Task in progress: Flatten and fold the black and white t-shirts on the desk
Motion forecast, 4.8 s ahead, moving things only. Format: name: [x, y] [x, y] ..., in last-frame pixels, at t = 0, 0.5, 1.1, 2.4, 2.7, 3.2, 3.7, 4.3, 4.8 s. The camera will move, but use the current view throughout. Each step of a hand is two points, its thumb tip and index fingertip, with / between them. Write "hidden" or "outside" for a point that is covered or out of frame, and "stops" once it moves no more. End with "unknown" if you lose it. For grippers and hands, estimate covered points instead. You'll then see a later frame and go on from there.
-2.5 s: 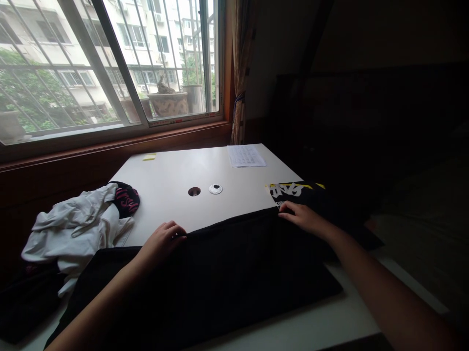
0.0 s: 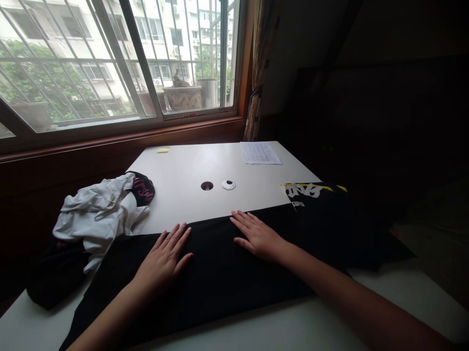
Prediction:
plain black garment: [214, 270] [217, 271] [221, 268] [219, 269] [220, 269] [217, 269] [217, 271] [237, 269] [243, 270]
left hand: [190, 255]/[191, 230] [158, 253]/[156, 231] [157, 253]/[155, 231] [83, 325]/[71, 296] [80, 310]/[67, 295] [88, 300]/[82, 285] [86, 306]/[47, 289] [171, 280]/[160, 257] [224, 301]/[244, 282]
right hand: [235, 241]/[229, 219] [269, 224]/[270, 207] [278, 217]/[282, 205] [269, 228]/[266, 211] [269, 229]/[265, 211] [270, 228]/[265, 212] [269, 228]/[265, 212] [263, 232]/[253, 227] [216, 248]/[216, 227]

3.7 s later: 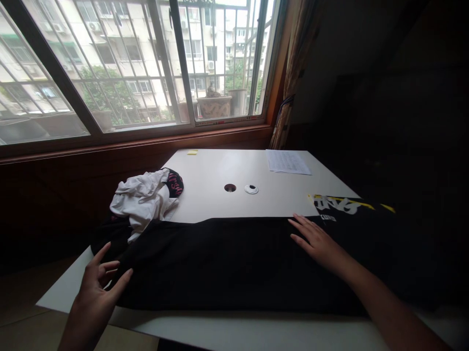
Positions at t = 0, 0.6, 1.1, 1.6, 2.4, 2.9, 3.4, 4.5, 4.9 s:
plain black garment: [236, 265] [258, 264] [262, 267] [261, 264] [288, 259] [274, 258] [238, 268] [248, 256] [251, 258]
left hand: [133, 264]/[109, 246] [198, 258]/[193, 235] [242, 290]/[264, 276] [210, 294]/[227, 267] [216, 291]/[238, 253] [205, 281]/[231, 253] unknown
right hand: [293, 237]/[288, 220] [286, 237]/[276, 231] [238, 242]/[238, 225] [238, 222]/[237, 202] [314, 215]/[313, 200] [309, 249]/[306, 235] [271, 237]/[262, 219] [285, 214]/[276, 207] [283, 219]/[279, 210]

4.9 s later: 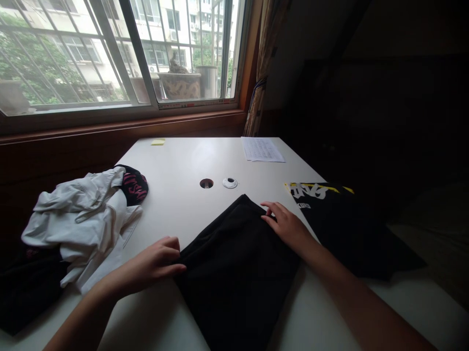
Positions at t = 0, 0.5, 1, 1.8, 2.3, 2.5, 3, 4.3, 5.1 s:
plain black garment: [236, 269] [241, 277] [240, 279] [240, 280] [239, 280] [238, 279] [214, 270] [222, 271] [227, 276]
left hand: [186, 269]/[172, 275] [198, 264]/[199, 257] [201, 276]/[201, 270] [199, 262]/[199, 260] [201, 271]/[209, 244] [198, 265]/[207, 242] [180, 247]/[180, 232] [186, 298]/[198, 252] [201, 272]/[204, 250]
right hand: [265, 215]/[260, 205] [259, 222]/[260, 222] [265, 219]/[265, 222] [265, 219]/[262, 221] [264, 221]/[259, 219] [264, 224]/[258, 217] [260, 234]/[251, 218] [253, 231]/[253, 205] [254, 232]/[248, 209]

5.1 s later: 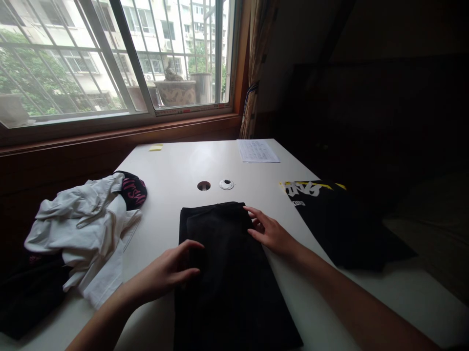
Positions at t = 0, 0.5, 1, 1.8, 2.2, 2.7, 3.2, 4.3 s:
left hand: [200, 270]/[203, 250] [192, 242]/[197, 235] [188, 234]/[194, 228] [188, 234]/[184, 210] [189, 233]/[191, 214] [195, 243]/[207, 231] [204, 264]/[213, 239] [201, 256]/[210, 236]
right hand: [250, 231]/[244, 208] [253, 225]/[244, 218] [251, 223]/[243, 214] [246, 230]/[242, 208] [247, 229]/[242, 208] [248, 228]/[242, 207] [241, 244]/[232, 222] [242, 251]/[228, 233]

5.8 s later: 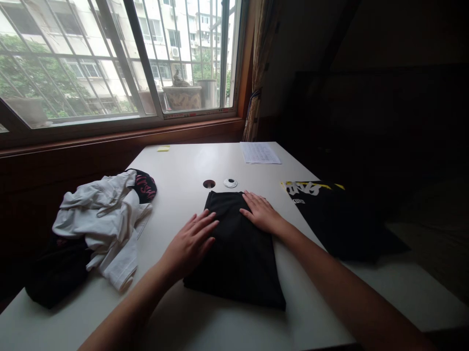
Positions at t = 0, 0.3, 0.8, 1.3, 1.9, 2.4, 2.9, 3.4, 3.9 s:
plain black garment: [236, 246] [236, 246] [233, 235] [233, 234] [230, 228] [206, 221] [207, 218] [206, 217] [197, 228]
left hand: [212, 241]/[220, 224] [224, 257]/[226, 230] [197, 232]/[203, 219] [226, 278]/[242, 267] [206, 245]/[218, 241] [159, 222]/[173, 218] [197, 243]/[198, 241] [204, 252]/[196, 247] [219, 252]/[225, 243]
right hand: [241, 210]/[242, 195] [243, 209]/[243, 194] [273, 195]/[268, 189] [263, 198]/[261, 196] [262, 200]/[258, 195] [253, 215]/[250, 216] [260, 225]/[248, 224] [257, 218]/[249, 219] [234, 248]/[227, 238]

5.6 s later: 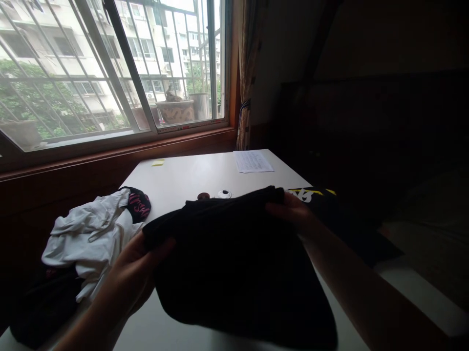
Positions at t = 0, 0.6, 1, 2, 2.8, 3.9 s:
plain black garment: [234, 268] [233, 266] [233, 267] [233, 266] [232, 265] [284, 252]
right hand: [264, 205]/[254, 198] [241, 212]/[241, 209] [241, 207]/[240, 206] [236, 220]/[230, 209] [260, 262]/[257, 235] [330, 248]/[322, 228]

